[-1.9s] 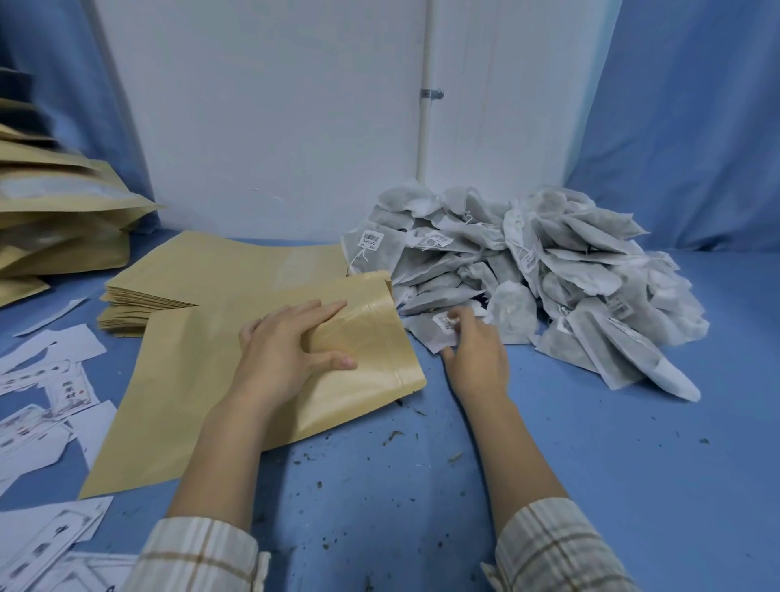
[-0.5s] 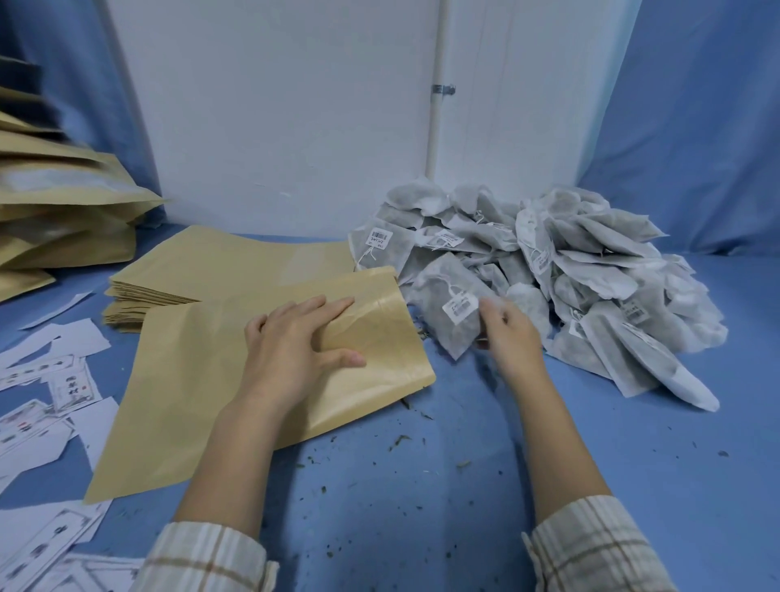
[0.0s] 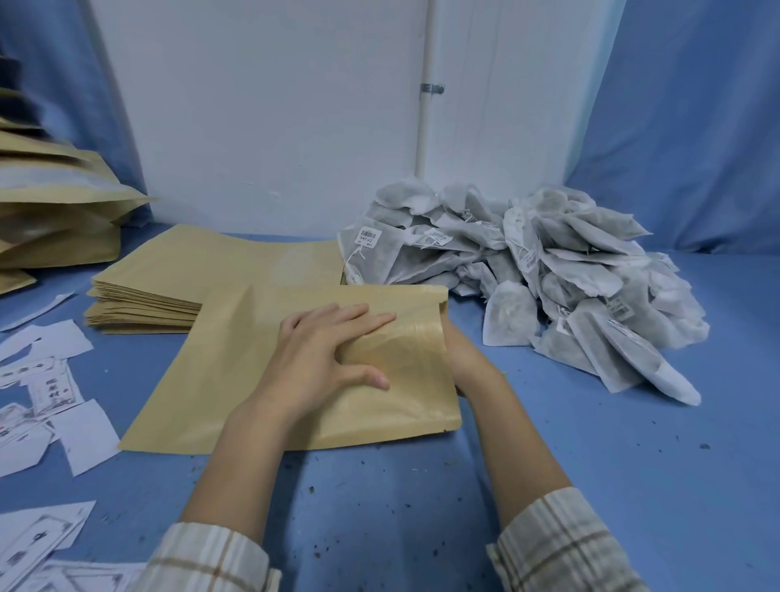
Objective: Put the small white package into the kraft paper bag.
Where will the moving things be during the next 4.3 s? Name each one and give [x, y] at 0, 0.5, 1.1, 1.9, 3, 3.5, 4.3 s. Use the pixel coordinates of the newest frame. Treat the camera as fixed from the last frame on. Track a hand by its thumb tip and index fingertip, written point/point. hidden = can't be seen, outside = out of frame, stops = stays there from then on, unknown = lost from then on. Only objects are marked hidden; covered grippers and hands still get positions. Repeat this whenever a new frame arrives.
kraft paper bag with window: [299, 369] [289, 370] [276, 374] [326, 364] [197, 371] [302, 353] outside
small white package: [511, 314] [514, 308] [496, 300] hidden hidden hidden hidden
small white package: [369, 253] [369, 253] [369, 253] [369, 253] [394, 262] hidden hidden
left hand: [394, 384]/[393, 302] [389, 371]/[382, 297] [379, 363]/[367, 296] [415, 375]/[413, 297] [311, 327]/[288, 274] [409, 345]/[409, 263] outside/[32, 373]
right hand: [404, 323]/[392, 334] [474, 339]/[488, 329] [484, 312]/[495, 306] [427, 309]/[416, 309] [396, 264]/[411, 256] [410, 313]/[407, 310] unknown

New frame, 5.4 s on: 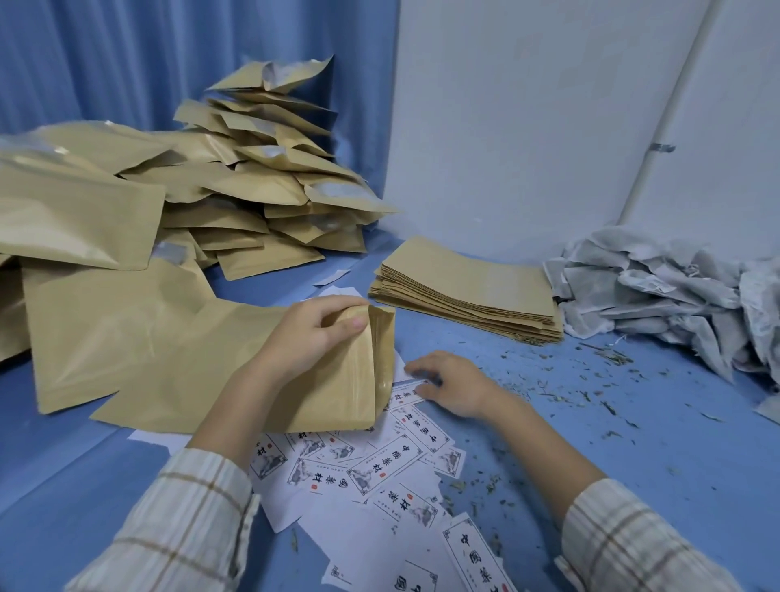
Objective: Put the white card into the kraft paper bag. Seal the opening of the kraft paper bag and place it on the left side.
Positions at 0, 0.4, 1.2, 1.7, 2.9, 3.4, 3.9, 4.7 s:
kraft paper bag with window: [256, 369] [265, 368] [472, 293] [524, 291] [613, 340] [633, 347] [656, 335] [662, 317]
white printed card: [408, 393] [435, 388] hidden hidden hidden hidden hidden hidden
left hand: [364, 317]/[375, 302] [373, 317]/[384, 305] [514, 236]/[489, 187] [551, 187]/[586, 158] [541, 167]/[537, 188] [595, 171]/[593, 191] [608, 161]/[571, 201] [577, 153]/[574, 199]
right hand: [413, 386]/[403, 368] [437, 407]/[444, 393] [448, 299]/[447, 275] [536, 216]/[529, 233] [717, 208]/[720, 146] [619, 213]/[643, 206] [592, 163]/[670, 179] [652, 129]/[731, 173]

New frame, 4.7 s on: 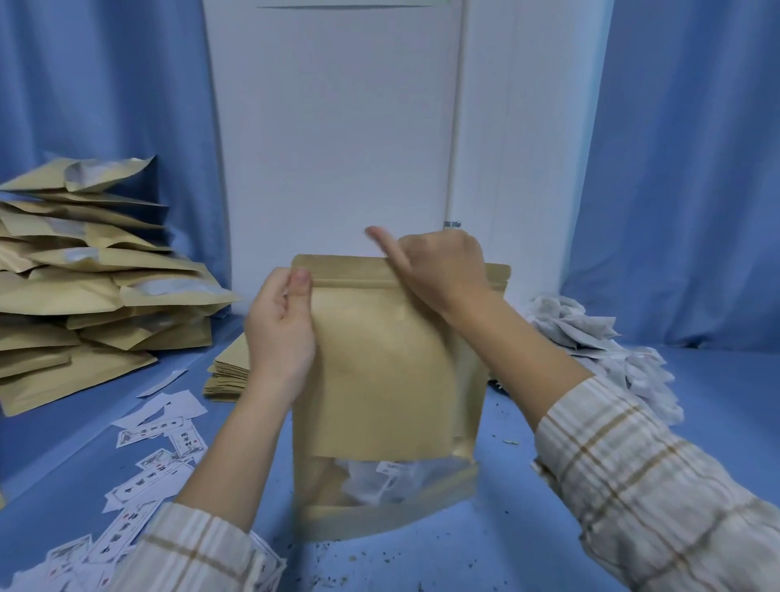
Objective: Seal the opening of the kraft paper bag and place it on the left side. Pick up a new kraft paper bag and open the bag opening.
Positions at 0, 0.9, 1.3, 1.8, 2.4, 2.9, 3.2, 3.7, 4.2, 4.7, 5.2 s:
kraft paper bag with window: [390, 393] [417, 412] [418, 430] [393, 419] [353, 368] [273, 386] [144, 326] outside stops
kraft paper bag with window: hidden hidden hidden hidden hidden hidden [327, 358] [327, 358] [315, 354] [296, 364] [240, 266]
left hand: [309, 267]/[316, 302] [337, 269]/[327, 315] [352, 284]/[346, 316] [308, 277]/[290, 316] [274, 305]/[279, 315] [109, 394]/[188, 399] [56, 399]/[135, 388] outside/[24, 349] [245, 383]/[257, 385] [271, 360]/[279, 371] [221, 373]/[213, 296]
right hand: [370, 241]/[421, 271] [391, 252]/[423, 290] [349, 247]/[384, 287] [423, 229]/[451, 278] [418, 348]/[409, 359] [343, 393]/[345, 385] [197, 348]/[194, 338] [5, 291]/[1, 320] [263, 377]/[274, 352] [282, 396]/[272, 384] [288, 327]/[268, 330]

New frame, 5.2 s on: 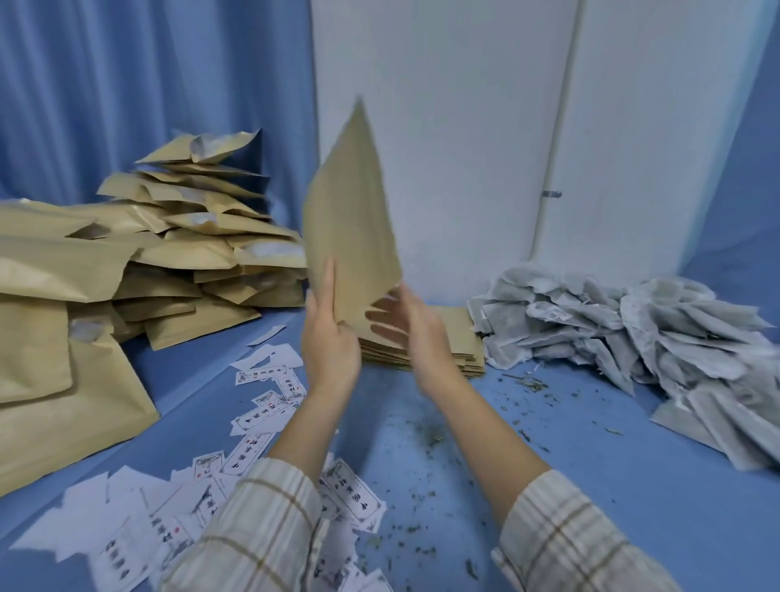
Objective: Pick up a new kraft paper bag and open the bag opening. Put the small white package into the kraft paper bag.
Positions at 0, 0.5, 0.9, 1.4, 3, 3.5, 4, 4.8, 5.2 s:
kraft paper bag with window: [351, 226] [368, 358] [347, 373] [363, 373] [449, 327] [444, 349] [438, 354] [525, 411] [560, 406]
small white package: [756, 425] [756, 425] [756, 425] [756, 425] [756, 425] [756, 425] [756, 425] outside [747, 419]
left hand: [333, 326]/[329, 252] [380, 453]/[377, 358] [411, 329]/[403, 340] [408, 345]/[414, 362] [504, 362]/[516, 378] [580, 374]/[571, 328] [541, 388]/[532, 311] [655, 444]/[626, 369] [669, 450]/[661, 366]
right hand: [396, 286]/[375, 288] [432, 353]/[432, 353] [396, 368]/[398, 366] [418, 357]/[418, 360] [497, 336]/[475, 329] unknown

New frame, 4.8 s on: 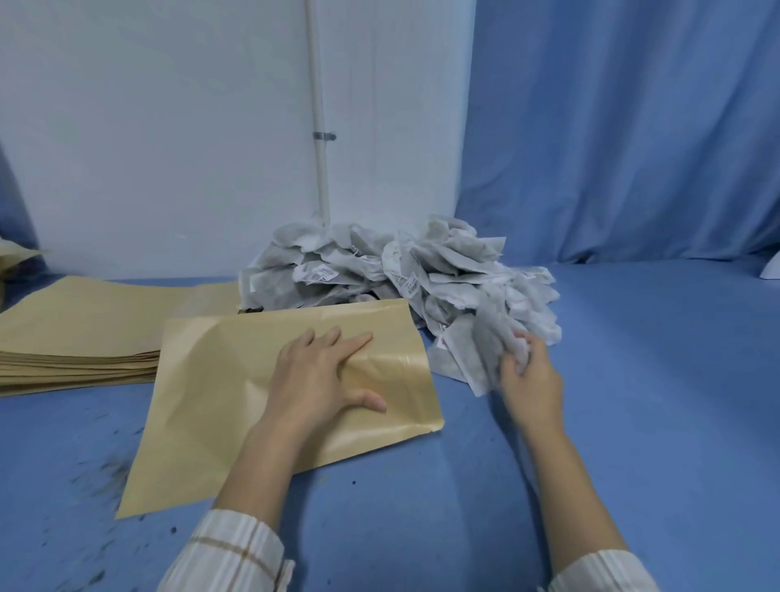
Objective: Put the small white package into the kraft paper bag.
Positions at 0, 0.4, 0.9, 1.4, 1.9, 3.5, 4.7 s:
kraft paper bag with window: [280, 397] [310, 383] [305, 386] [275, 392] [325, 380] [336, 385] [323, 379]
small white package: [500, 336] [460, 357] hidden hidden hidden hidden hidden
small white package: [467, 354] [467, 354] [467, 354] [466, 335] hidden hidden hidden
left hand: [391, 404]/[371, 325] [393, 411]/[388, 319] [405, 420]/[404, 336] [388, 398]/[365, 322] [424, 423]/[422, 331] [426, 415]/[422, 335] [434, 381]/[413, 317]
right hand: [511, 355]/[511, 334] [457, 362]/[443, 357] [396, 388]/[387, 369] [487, 356]/[485, 340] [444, 350]/[445, 354] [412, 362]/[405, 343] [430, 372]/[418, 355]

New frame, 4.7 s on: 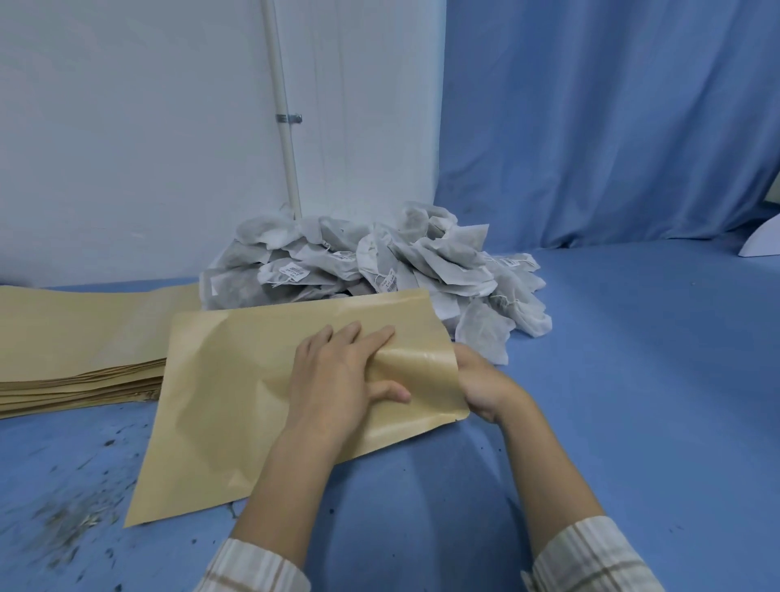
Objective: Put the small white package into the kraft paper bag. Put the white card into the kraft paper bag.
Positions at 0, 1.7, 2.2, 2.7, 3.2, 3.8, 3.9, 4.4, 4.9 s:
kraft paper bag with window: [292, 397] [181, 424] outside outside outside outside outside hidden hidden
left hand: [417, 391]/[392, 320] [307, 453]/[297, 329] outside outside outside outside outside unknown

